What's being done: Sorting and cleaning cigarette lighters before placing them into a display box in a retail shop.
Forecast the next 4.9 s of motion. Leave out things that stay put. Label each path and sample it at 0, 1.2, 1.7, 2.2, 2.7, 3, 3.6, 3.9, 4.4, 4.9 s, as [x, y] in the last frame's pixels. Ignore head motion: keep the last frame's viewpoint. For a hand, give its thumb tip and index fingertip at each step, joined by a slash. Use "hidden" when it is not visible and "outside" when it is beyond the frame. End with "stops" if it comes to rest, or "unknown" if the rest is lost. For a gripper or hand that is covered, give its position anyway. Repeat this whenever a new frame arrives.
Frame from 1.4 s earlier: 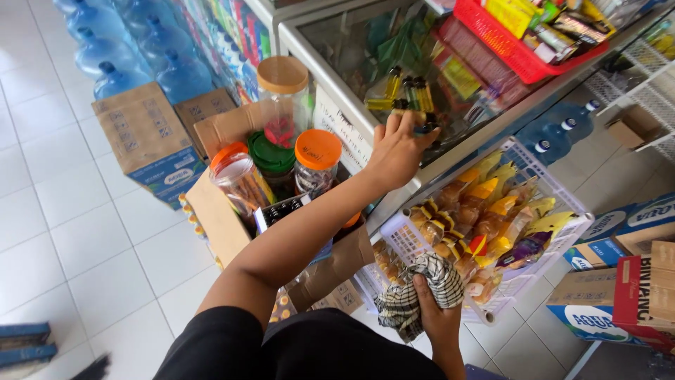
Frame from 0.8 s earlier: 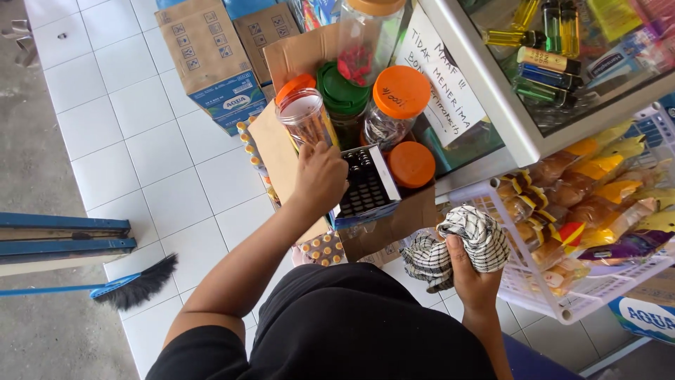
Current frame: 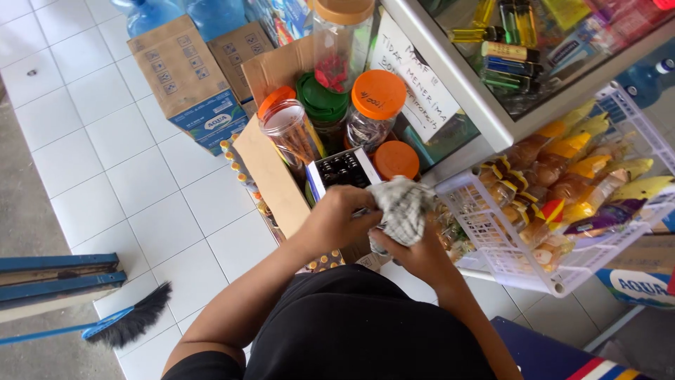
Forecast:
black-and-white checked cloth: [401, 211] [381, 214] [477, 246] [516, 240] [510, 229] [482, 219] [454, 213] [410, 192] [410, 224] [433, 233]
purple lighter: [366, 212] [352, 212] [412, 170] [539, 88] [525, 70] stops
green lighter: hidden hidden hidden hidden hidden hidden hidden [376, 185] [412, 189] [441, 197]
left hand: [378, 220]/[375, 212] [336, 216]/[350, 220] [402, 182]/[408, 169] [523, 102]/[543, 79] [506, 78]/[545, 52] [360, 163]/[360, 161] [350, 165]/[341, 160] [385, 184]/[383, 181] [413, 205]/[412, 188] [446, 216]/[459, 191]
right hand: [385, 235]/[390, 209] [367, 223]/[364, 203] [516, 235]/[494, 215] [538, 231]/[513, 214] [527, 220]/[503, 205] [496, 212]/[475, 198] [460, 210]/[442, 197] [389, 215]/[394, 196] [417, 199]/[409, 192] [436, 225]/[429, 208]

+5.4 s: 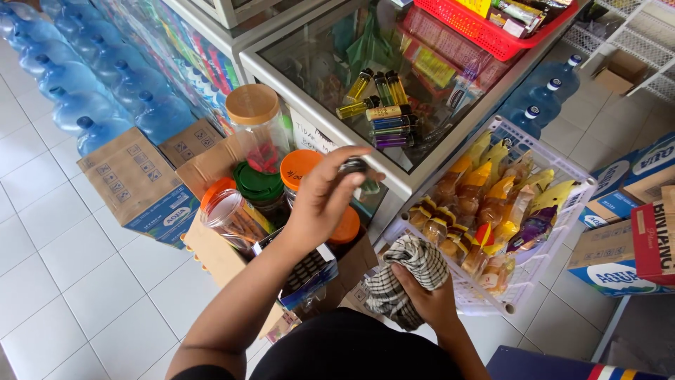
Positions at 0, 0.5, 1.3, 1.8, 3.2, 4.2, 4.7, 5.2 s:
black-and-white checked cloth: [406, 277] [425, 282] [390, 274] [371, 279] [387, 273] [412, 278] [359, 272] [329, 256]
green lighter: [361, 174] [409, 151] [385, 136] stops
blue lighter: hidden hidden hidden hidden [370, 244] [386, 147] stops
left hand: [362, 177]/[368, 150] [416, 169]/[436, 153] [289, 244]/[292, 236] [297, 245]/[292, 239] [372, 248]/[383, 244] [347, 177]/[354, 156] [278, 255]/[273, 253] [308, 267]/[309, 256]
right hand: [395, 271]/[399, 256] [420, 268]/[420, 256] [385, 267]/[386, 254] [363, 270]/[363, 258] [375, 264]/[374, 247] [419, 260]/[414, 250] [358, 262]/[353, 254] [319, 275]/[323, 259]

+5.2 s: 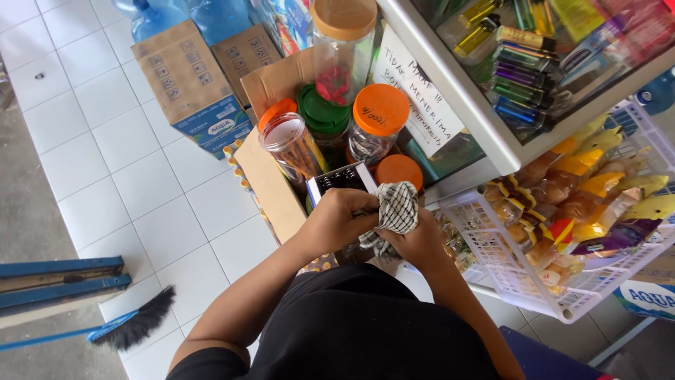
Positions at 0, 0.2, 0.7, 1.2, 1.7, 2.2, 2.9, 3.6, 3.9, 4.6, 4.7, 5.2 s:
black-and-white checked cloth: [394, 211] [401, 234] [438, 242] [508, 262] [505, 257] [452, 243] [421, 212] [412, 226] [430, 238] [507, 265] [507, 267] [483, 258]
cream-labelled lighter: [369, 211] [383, 217] [426, 167] [543, 124] [524, 105] stops
orange lighter: hidden hidden hidden hidden hidden hidden [380, 199] [404, 198] [425, 195] [471, 64] [476, 56] [486, 45]
left hand: [380, 220]/[383, 209] [381, 217]/[384, 205] [414, 164]/[428, 151] [526, 151]/[567, 133] [510, 134]/[548, 112] [333, 198]/[332, 191] [368, 203]/[371, 186] [405, 213]/[406, 196] [417, 189]/[426, 180] [490, 36]/[485, 26] [490, 32]/[488, 25] [367, 155]/[369, 148]
right hand: [380, 229]/[387, 213] [391, 231]/[390, 216] [431, 234]/[434, 219] [516, 249]/[514, 237] [512, 240]/[509, 229] [458, 234]/[457, 220] [398, 232]/[401, 217] [420, 204]/[415, 194] [421, 226]/[425, 211] [512, 249]/[516, 235] [513, 250]/[515, 235] [485, 245]/[488, 233]

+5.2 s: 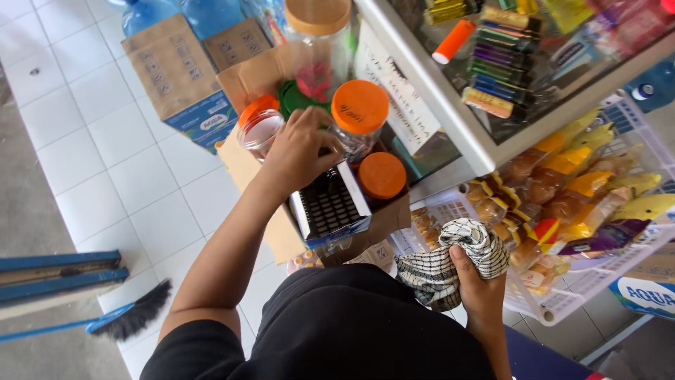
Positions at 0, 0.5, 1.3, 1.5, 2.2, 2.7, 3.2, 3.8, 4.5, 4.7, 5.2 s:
black-and-white checked cloth: [454, 261] [409, 247] [369, 209] [359, 216] [409, 229] [458, 241] [481, 259] [448, 248] [404, 241] [390, 219] [374, 236]
yellow lighter: hidden hidden [333, 206] [329, 210] [354, 190] [435, 176] outside [400, 1] stops
yellow lighter: hidden hidden hidden hidden hidden hidden hidden hidden [332, 172] [352, 195] [367, 201]
left hand: [336, 157]/[338, 150] [304, 198]/[305, 193] [335, 211]/[330, 204] [341, 218]/[341, 215] [352, 201]/[363, 205] [418, 184]/[425, 176] outside [329, 190]/[333, 179] [333, 180]/[328, 167] [341, 189]/[331, 180] [348, 205]/[352, 192]
right hand: [455, 248]/[459, 235] [403, 236]/[404, 222] [350, 231]/[356, 213] [344, 232]/[352, 217] [405, 221]/[400, 211] [481, 235]/[478, 212] [507, 253]/[494, 232] [465, 240]/[452, 224] [410, 229]/[399, 218] [371, 227]/[372, 209] [372, 227]/[372, 212]

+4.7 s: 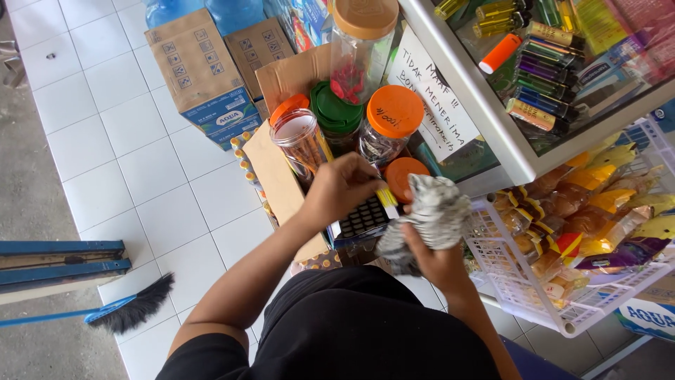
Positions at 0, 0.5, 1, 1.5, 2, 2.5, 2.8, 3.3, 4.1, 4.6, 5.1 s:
black-and-white checked cloth: [428, 218] [409, 235] [475, 228] [553, 261] [555, 270] [489, 257] [438, 243] [425, 239] [403, 238] [449, 217] [438, 221]
yellow lighter: [385, 194] [406, 201] [436, 224] [535, 160] [552, 103] [539, 108] stops
purple lighter: hidden hidden hidden hidden hidden hidden hidden hidden [389, 210] [416, 220] [443, 210]
left hand: [379, 187]/[370, 178] [393, 202]/[397, 190] [428, 229]/[428, 226] [516, 168]/[543, 141] [546, 125]/[577, 104] [359, 172]/[367, 170] [347, 182]/[347, 177] [349, 181]/[350, 172] [378, 201]/[386, 178] [408, 233]/[415, 220] [438, 216]/[450, 201]
right hand: [410, 226]/[410, 209] [407, 226]/[407, 212] [447, 235]/[450, 218] [598, 253]/[594, 227] [595, 264]/[592, 239] [502, 249]/[491, 229] [439, 229]/[430, 221] [429, 223]/[419, 219] [391, 231]/[392, 217] [427, 220]/[428, 199] [410, 217]/[419, 197]

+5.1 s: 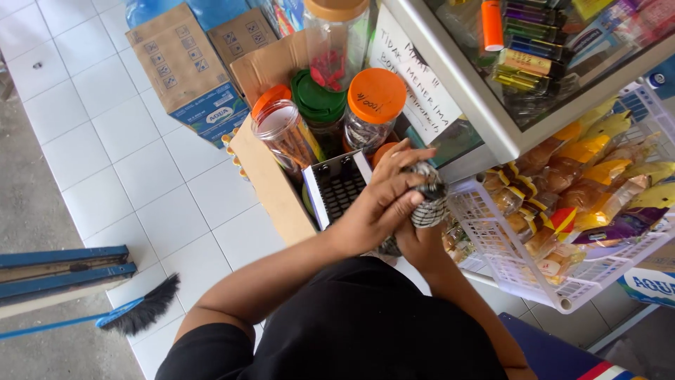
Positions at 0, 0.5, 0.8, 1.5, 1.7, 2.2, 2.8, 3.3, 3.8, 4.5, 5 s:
black-and-white checked cloth: [425, 203] [491, 227] [511, 232] [448, 221] [433, 223] [418, 199] [404, 226] [453, 211] [544, 236] [534, 234] [370, 199]
purple lighter: [427, 191] [454, 41] [465, 32] stops
purple lighter: hidden hidden hidden hidden hidden [373, 184] [390, 180] [424, 210] [499, 114] [528, 88] [528, 88]
left hand: [421, 198]/[433, 181] [458, 33]/outside [471, 3]/outside [347, 169]/[349, 155] [347, 169]/[342, 156] [366, 174]/[359, 165] [400, 197]/[414, 189] [429, 223]/[426, 227] [506, 124]/[507, 107] [463, 99]/[467, 74] [322, 197]/[320, 168]
right hand: [397, 200]/[403, 180] [488, 213]/[492, 201] [516, 221]/[522, 207] [439, 211]/[438, 199] [426, 212]/[423, 201] [397, 207]/[400, 184] [393, 212]/[395, 195] [440, 208]/[439, 195] [584, 227]/[589, 211] [556, 220]/[557, 205] [368, 217]/[367, 201]

